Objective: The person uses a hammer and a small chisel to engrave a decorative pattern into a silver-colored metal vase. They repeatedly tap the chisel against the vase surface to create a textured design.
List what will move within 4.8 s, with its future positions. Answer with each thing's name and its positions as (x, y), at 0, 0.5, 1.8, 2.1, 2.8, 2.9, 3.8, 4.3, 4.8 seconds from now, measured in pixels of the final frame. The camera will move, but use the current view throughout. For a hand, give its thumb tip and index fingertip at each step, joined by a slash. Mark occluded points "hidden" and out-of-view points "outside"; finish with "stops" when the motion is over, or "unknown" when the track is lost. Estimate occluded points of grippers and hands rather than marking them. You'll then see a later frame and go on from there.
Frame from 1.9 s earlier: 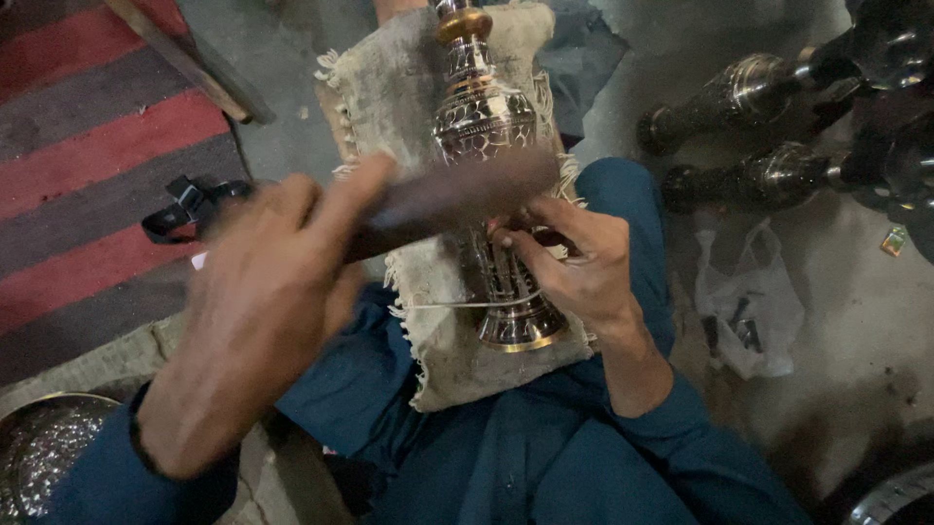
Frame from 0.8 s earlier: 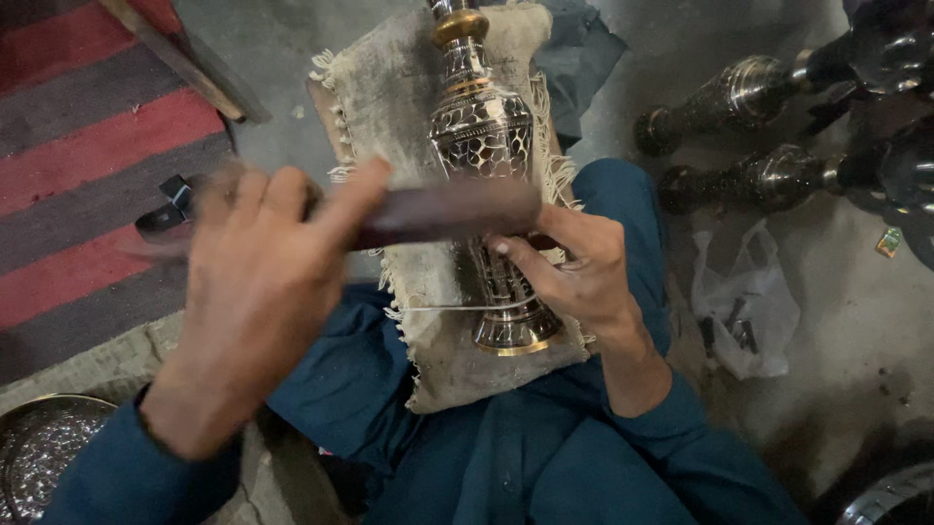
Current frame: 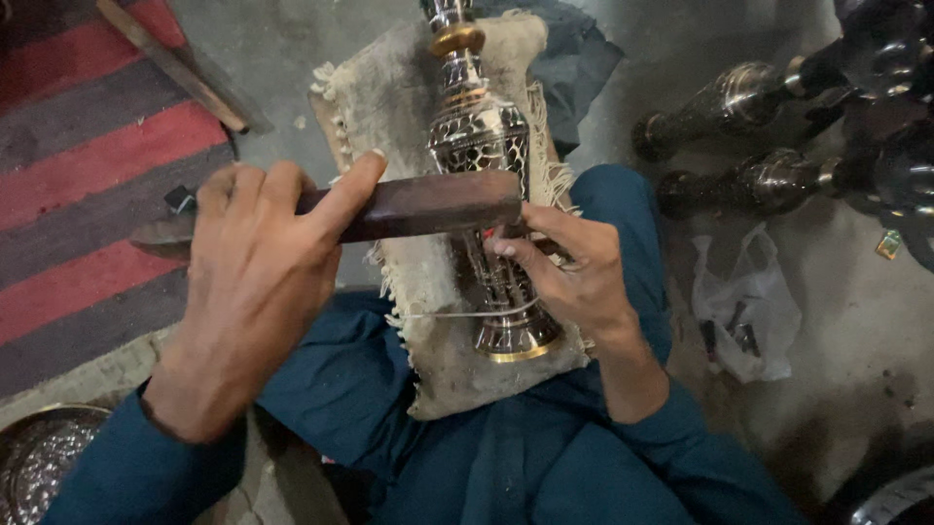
dark wooden mallet stick: (343, 214) (355, 213) (361, 272) (342, 261) (357, 260) (350, 250) (341, 243) (353, 246) (350, 236)
small metal chisel: (508, 230) (502, 228) (476, 238) (480, 235) (479, 233) (478, 231) (472, 235) (476, 234) (496, 229)
left hand: (331, 214)/(374, 155) (330, 233)/(370, 155) (361, 314)/(343, 231) (359, 307)/(318, 226) (333, 291)/(332, 218) (351, 300)/(322, 217) (349, 278)/(312, 191) (312, 283)/(329, 209) (351, 290)/(324, 222)
right hand: (500, 246)/(501, 213) (505, 242)/(502, 216) (494, 257)/(472, 230) (488, 255)/(478, 220) (484, 256)/(469, 220) (487, 253)/(475, 218) (483, 256)/(470, 223) (486, 260)/(465, 234) (496, 249)/(486, 217)

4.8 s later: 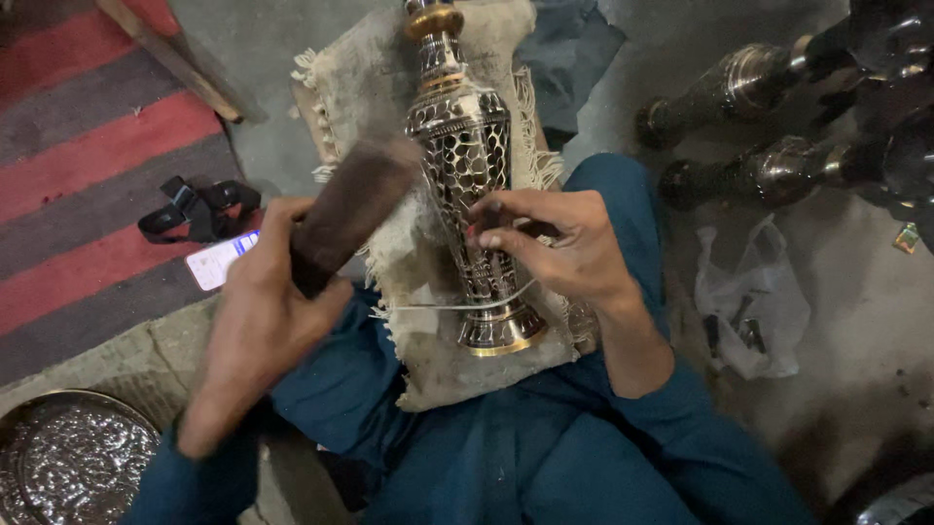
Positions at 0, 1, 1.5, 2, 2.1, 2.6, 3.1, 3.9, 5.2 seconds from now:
dark wooden mallet stick: (339, 226) (342, 206) (341, 204) (344, 212) (344, 202) (343, 205) (314, 197) (358, 186) (347, 175)
small metal chisel: (486, 219) (487, 212) (485, 216) (487, 215) (487, 214) (486, 214) (511, 217) (501, 221) (493, 217)
left hand: (340, 280)/(312, 211) (311, 261)/(327, 170) (320, 233)/(336, 147) (315, 239)/(348, 160) (320, 228)/(340, 146) (318, 226)/(343, 158) (366, 243)/(295, 153) (333, 223)/(371, 131) (346, 168)/(395, 106)
right hand: (486, 239)/(476, 206) (486, 233)/(481, 198) (482, 232)/(477, 211) (483, 230)/(478, 209) (484, 230)/(477, 209) (486, 232)/(477, 208) (510, 228)/(504, 203) (499, 231)/(497, 212) (492, 229)/(493, 205)

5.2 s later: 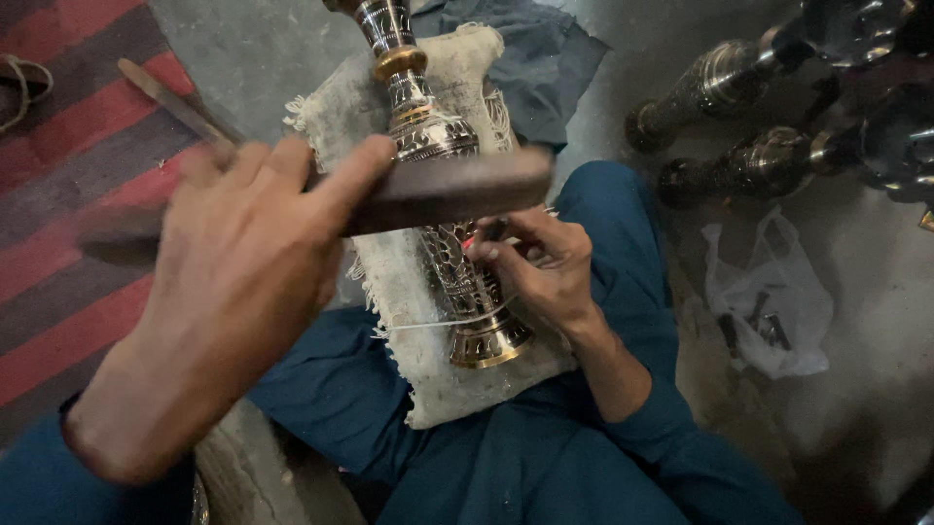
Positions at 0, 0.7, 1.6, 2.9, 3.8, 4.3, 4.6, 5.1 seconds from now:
dark wooden mallet stick: (336, 207) (357, 202) (291, 206) (342, 291) (309, 289) (328, 274) (334, 269) (311, 268)
small metal chisel: (486, 233) (487, 232) (493, 228) (446, 231) (439, 229) stops
left hand: (334, 201)/(375, 140) (342, 224)/(374, 152) (307, 189)/(371, 138) (353, 328)/(311, 267) (330, 319)/(275, 259) (328, 301)/(289, 238) (320, 300)/(293, 239) (326, 289)/(284, 232)
right hand: (486, 245)/(485, 222) (491, 241)/(486, 219) (496, 240)/(488, 221) (464, 249)/(438, 219) (454, 248)/(427, 219) (454, 246)/(428, 220) (457, 247)/(431, 224) (456, 243)/(427, 217)

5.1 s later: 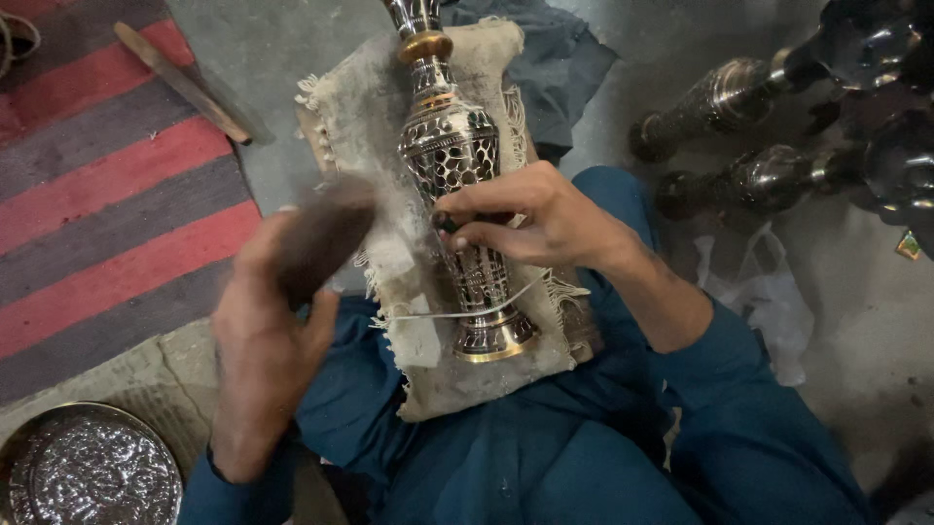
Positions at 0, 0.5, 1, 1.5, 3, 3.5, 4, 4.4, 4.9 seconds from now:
dark wooden mallet stick: (314, 251) (330, 250) (352, 294) (353, 320) (336, 301) (321, 318) (310, 290) (332, 274) (342, 273)
small metal chisel: (444, 222) (450, 223) (549, 176) (559, 206) (436, 242) (438, 259) (433, 235) stops
left hand: (325, 275)/(288, 212) (300, 269)/(300, 210) (345, 337)/(334, 273) (553, 354)/(560, 326) (364, 327)/(309, 279) (352, 323)/(314, 272) (347, 320)/(297, 280) (342, 311)/(292, 249) (330, 300)/(291, 246)
right hand: (460, 236)/(434, 208) (463, 238)/(434, 212) (550, 175)/(546, 162) (555, 212)/(562, 186) (457, 264)/(422, 238) (461, 273)/(424, 254) (452, 260)/(425, 227) stops

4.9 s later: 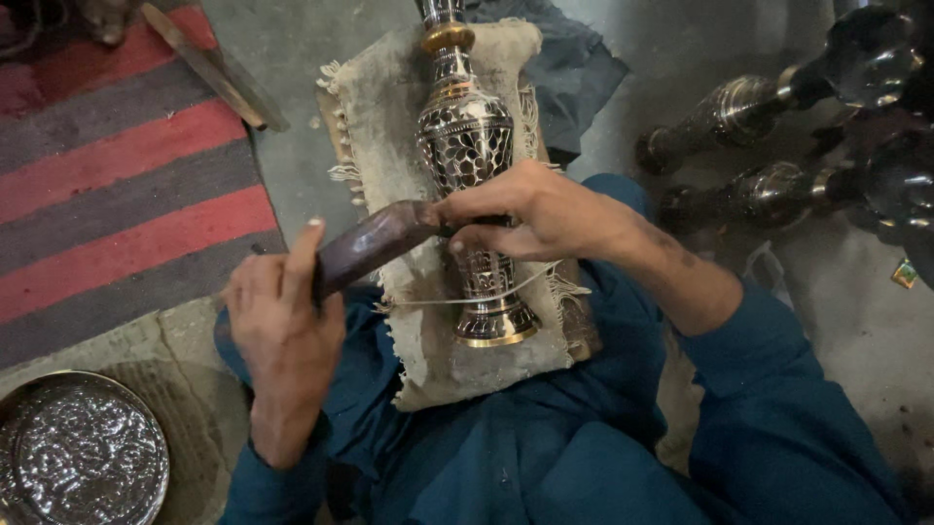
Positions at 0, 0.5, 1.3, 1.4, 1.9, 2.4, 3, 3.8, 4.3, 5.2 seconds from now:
dark wooden mallet stick: (347, 258) (308, 263) (332, 253) (320, 263) (347, 312) (347, 312) (347, 312) (378, 227) (373, 226) (373, 214)
small metal chisel: (444, 226) (437, 228) (454, 220) (490, 194) (563, 196) (548, 215) (522, 224) (512, 221) (514, 232) (513, 236)
left hand: (333, 285)/(300, 226) (329, 279)/(284, 225) (322, 297)/(301, 234) (328, 309)/(305, 248) (517, 365)/(528, 336) (554, 345)/(576, 330) (464, 309)/(463, 297) (345, 277)/(347, 198) (349, 232)/(383, 172) (348, 225)/(372, 159)
right hand: (462, 248)/(435, 222) (457, 251)/(432, 221) (477, 244)/(456, 221) (498, 206)/(480, 183) (556, 204)/(559, 178) (541, 220)/(546, 204) (513, 233)/(516, 199) (505, 237)/(511, 202) (502, 239)/(507, 216) (504, 239)/(502, 215)

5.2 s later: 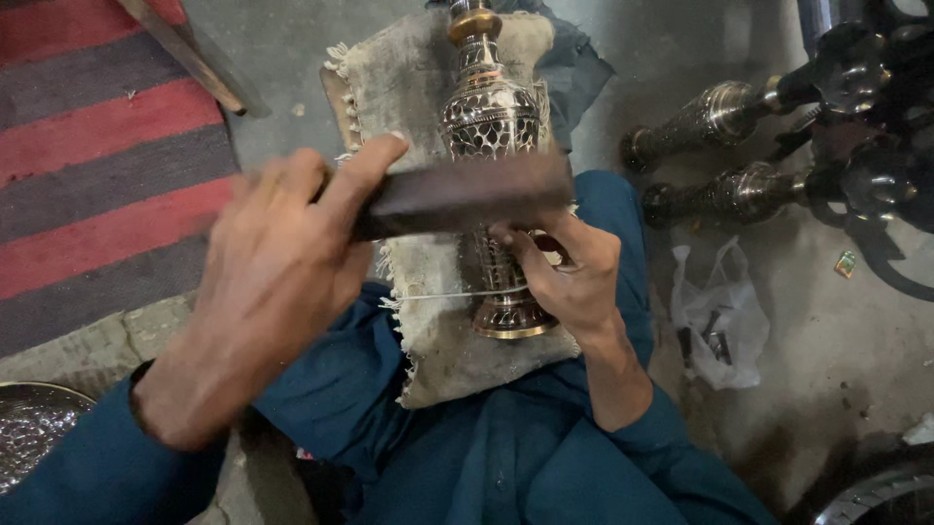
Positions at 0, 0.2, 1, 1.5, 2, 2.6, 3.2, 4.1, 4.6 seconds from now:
dark wooden mallet stick: (387, 204) (393, 195) (342, 201) (422, 173) (372, 198) (318, 180) (333, 162) (393, 189) (396, 178)
left hand: (357, 216)/(387, 147) (347, 198)/(391, 146) (336, 216)/(378, 153) (383, 238)/(389, 139) (348, 194)/(410, 130) (360, 180)/(410, 123) (357, 157)/(413, 97) (379, 246)/(364, 169) (362, 209)/(409, 122)

